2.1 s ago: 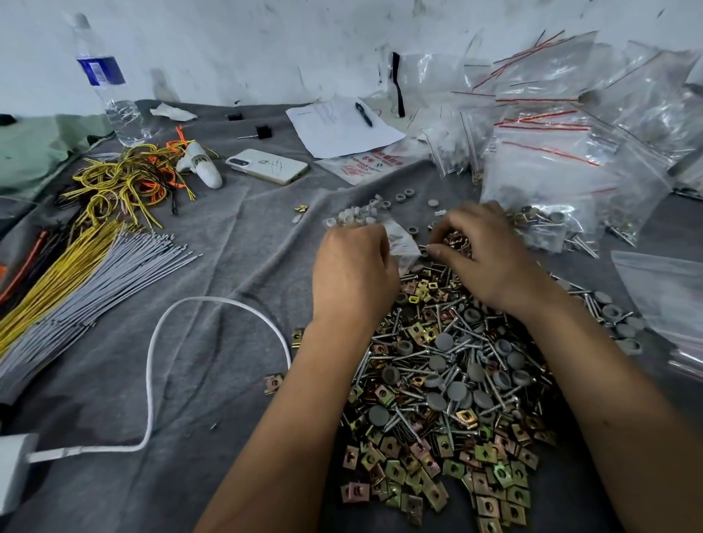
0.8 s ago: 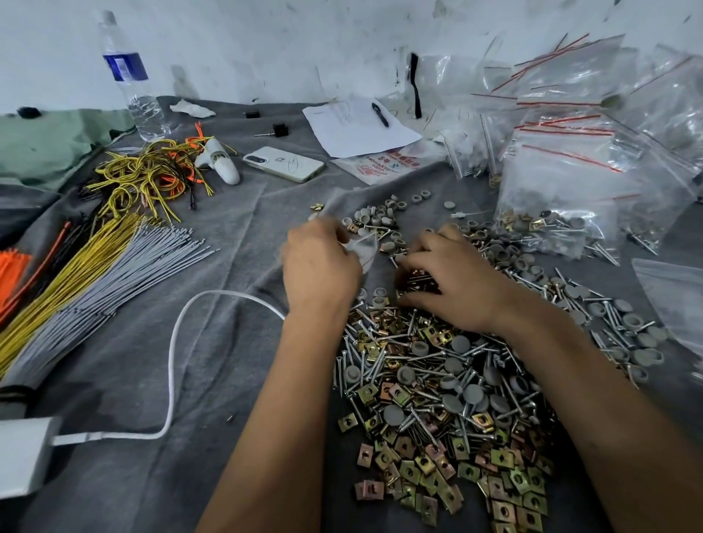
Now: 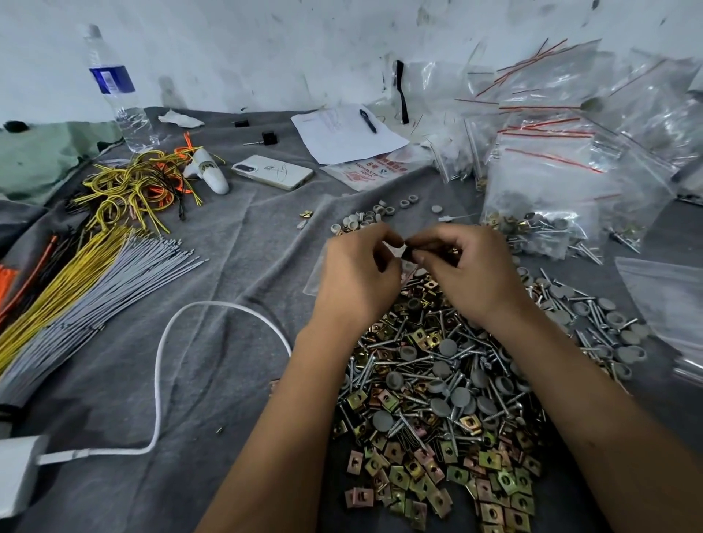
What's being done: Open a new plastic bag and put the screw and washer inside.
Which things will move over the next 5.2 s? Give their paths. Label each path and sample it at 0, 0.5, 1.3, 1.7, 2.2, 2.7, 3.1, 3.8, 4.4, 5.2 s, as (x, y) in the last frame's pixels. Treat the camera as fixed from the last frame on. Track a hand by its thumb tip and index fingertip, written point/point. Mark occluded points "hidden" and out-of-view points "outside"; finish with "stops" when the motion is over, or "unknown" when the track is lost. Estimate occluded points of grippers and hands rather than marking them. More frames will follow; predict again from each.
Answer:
small clear zip bag: (321, 273) (394, 259) (397, 267) (394, 257) (393, 249) (295, 183) (321, 266) (328, 267) (385, 247) (277, 215)
brass clip nut: (408, 252) (414, 249) (394, 236) hidden hidden hidden hidden hidden hidden hidden
left hand: (390, 260)/(400, 247) (383, 253)/(387, 249) (394, 242)/(388, 222) (407, 260)/(384, 247) (380, 253)/(389, 250) (279, 195)/(282, 198) (376, 252)/(396, 249) (404, 272)/(395, 278) (380, 261)/(393, 266) (286, 226)/(276, 205)
right hand: (416, 254)/(406, 237) (427, 255)/(420, 241) (418, 236)/(412, 226) (422, 244)/(424, 238) (402, 266)/(396, 243) (391, 313)/(399, 300) (408, 254)/(396, 243) (413, 268)/(404, 258) (407, 280)/(403, 260) (365, 312)/(358, 302)

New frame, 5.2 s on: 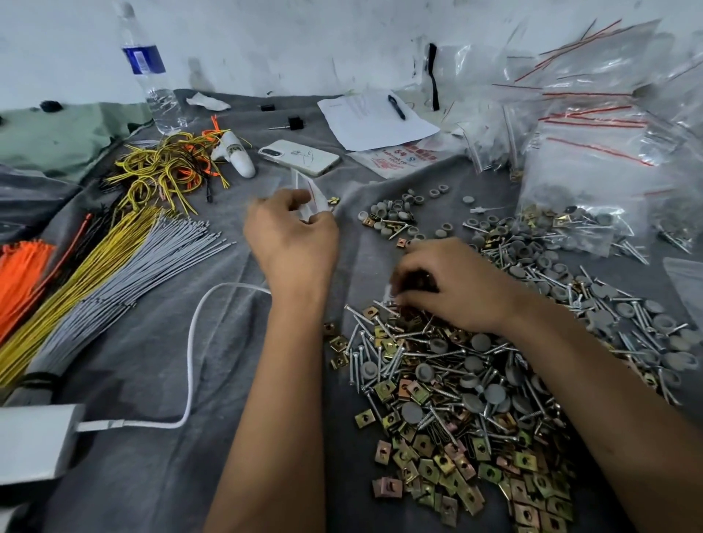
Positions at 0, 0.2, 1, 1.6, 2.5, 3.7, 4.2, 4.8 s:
small clear zip bag: (308, 200) (340, 230) (387, 235) (413, 246) (357, 241) (427, 243) (354, 259) (428, 239)
grey round cap washer: hidden (450, 264) (422, 264) (436, 249) hidden hidden hidden hidden
left hand: (317, 211)/(306, 189) (329, 224)/(337, 219) (389, 246)/(387, 210) (416, 259)/(421, 222) (433, 262)/(435, 216) (419, 252)/(431, 246) (425, 248)/(439, 245) (431, 245)/(435, 232)
right hand: (393, 303)/(386, 292) (421, 274)/(412, 265) (430, 272)/(410, 251) (440, 257)/(438, 232) (445, 248)/(440, 238) (442, 251)/(445, 238) (440, 248)/(441, 235) (443, 235)/(449, 225)

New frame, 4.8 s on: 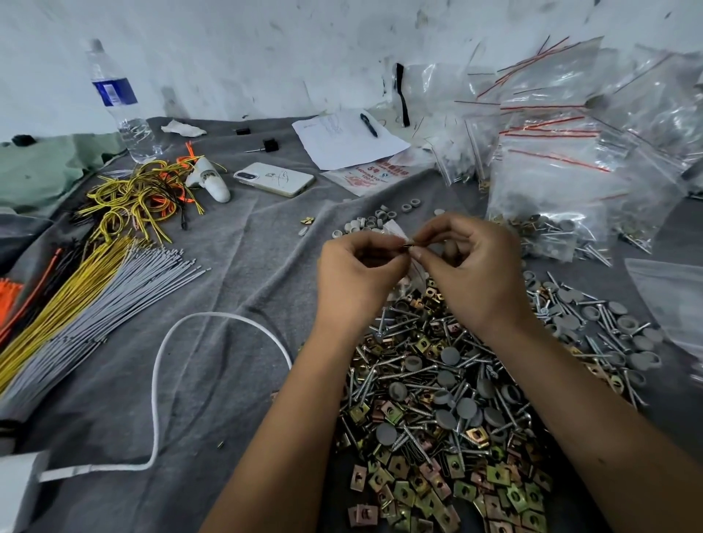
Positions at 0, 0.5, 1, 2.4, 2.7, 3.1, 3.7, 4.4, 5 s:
small clear zip bag: (398, 255) (394, 246) (324, 274) (382, 249) (399, 248) (372, 243) (269, 272) (374, 264) (379, 266)
left hand: (401, 261)/(404, 248) (392, 268)/(396, 234) (395, 263)/(398, 254) (368, 257)/(371, 251) (392, 261)/(390, 255) (358, 250)/(356, 241) (329, 258)/(338, 253) (359, 271)/(365, 262) (362, 256)/(361, 247)
right hand: (410, 250)/(415, 241) (412, 257)/(416, 249) (422, 265)/(421, 257) (428, 259)/(428, 229) (411, 259)/(410, 248) (415, 245)/(413, 228) (386, 309)/(384, 298) (397, 274)/(395, 265) (400, 269)/(390, 260)

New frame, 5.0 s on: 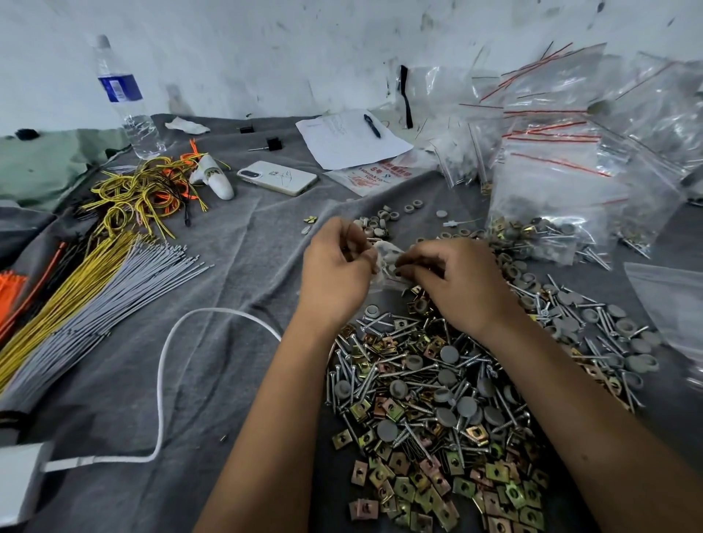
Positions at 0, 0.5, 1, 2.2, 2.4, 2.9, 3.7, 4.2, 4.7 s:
small clear zip bag: (382, 266) (386, 261) (347, 244) (381, 255) (384, 257) (327, 271) (350, 277) (332, 282) (386, 264)
left hand: (365, 256)/(364, 247) (373, 260)/(371, 252) (326, 252)/(331, 242) (365, 259)/(365, 250) (371, 259)/(368, 252) (385, 275)/(388, 265) (432, 277)/(435, 266) (423, 243)/(417, 256) (362, 238)/(363, 251)
right hand: (402, 269)/(393, 260) (404, 256)/(400, 240) (379, 303)/(364, 289) (411, 309)/(417, 289) (408, 317)/(408, 289) (408, 271)/(405, 244) (439, 271)/(419, 278) (432, 254)/(431, 245) (424, 257)/(411, 239)

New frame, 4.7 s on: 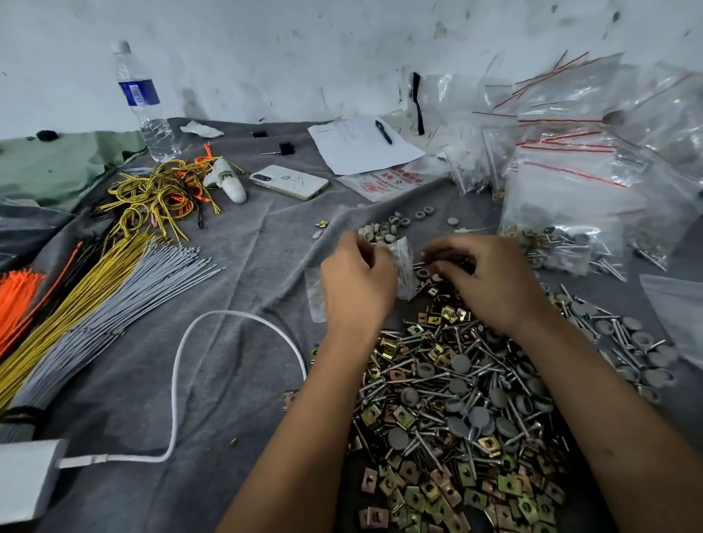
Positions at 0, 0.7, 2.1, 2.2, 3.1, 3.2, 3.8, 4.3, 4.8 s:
small clear zip bag: (398, 270) (394, 261) (409, 267) (412, 267) (419, 270) (418, 270) (412, 266) (320, 223) (366, 263)
left hand: (374, 244)/(375, 257) (393, 268)/(396, 281) (407, 273)/(403, 286) (413, 275)/(411, 286) (406, 274)/(412, 282) (406, 273)/(411, 282) (397, 269)/(405, 277) (297, 218)/(303, 231) (360, 253)/(357, 271)
right hand: (436, 265)/(423, 246) (438, 263)/(440, 255) (434, 254)/(439, 248) (431, 257)/(432, 251) (431, 248)/(420, 236) (430, 247)/(418, 234) (451, 237)/(451, 218) (415, 269)/(409, 259) (424, 291)/(425, 282)

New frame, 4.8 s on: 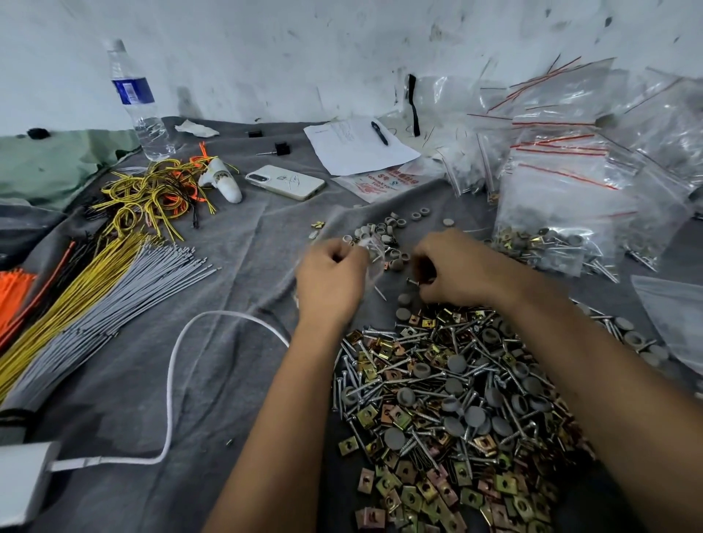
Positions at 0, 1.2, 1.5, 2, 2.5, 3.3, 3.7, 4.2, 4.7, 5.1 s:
small clear zip bag: (362, 264) (345, 236) (378, 252) (384, 253) (389, 259) (388, 228) (419, 237) (443, 278) (440, 278) (428, 294)
silver screw: (379, 292) (371, 293) (406, 250) hidden hidden hidden hidden hidden hidden hidden
left hand: (356, 254)/(353, 271) (336, 232)/(342, 244) (372, 253)/(380, 263) (379, 253)/(382, 267) (379, 259)/(383, 271) (389, 225)/(393, 233) (442, 251)/(417, 229) (437, 251)/(434, 269) (408, 248)/(410, 259) (424, 260)/(418, 263)
right hand: (420, 292)/(421, 282) (384, 275)/(388, 288) (411, 237)/(412, 239) (418, 236)/(415, 231) (414, 242)/(417, 242) (396, 242)/(405, 238) (442, 178)/(445, 175) (463, 223)/(456, 227) (464, 231)/(462, 226) (434, 258)/(432, 252)

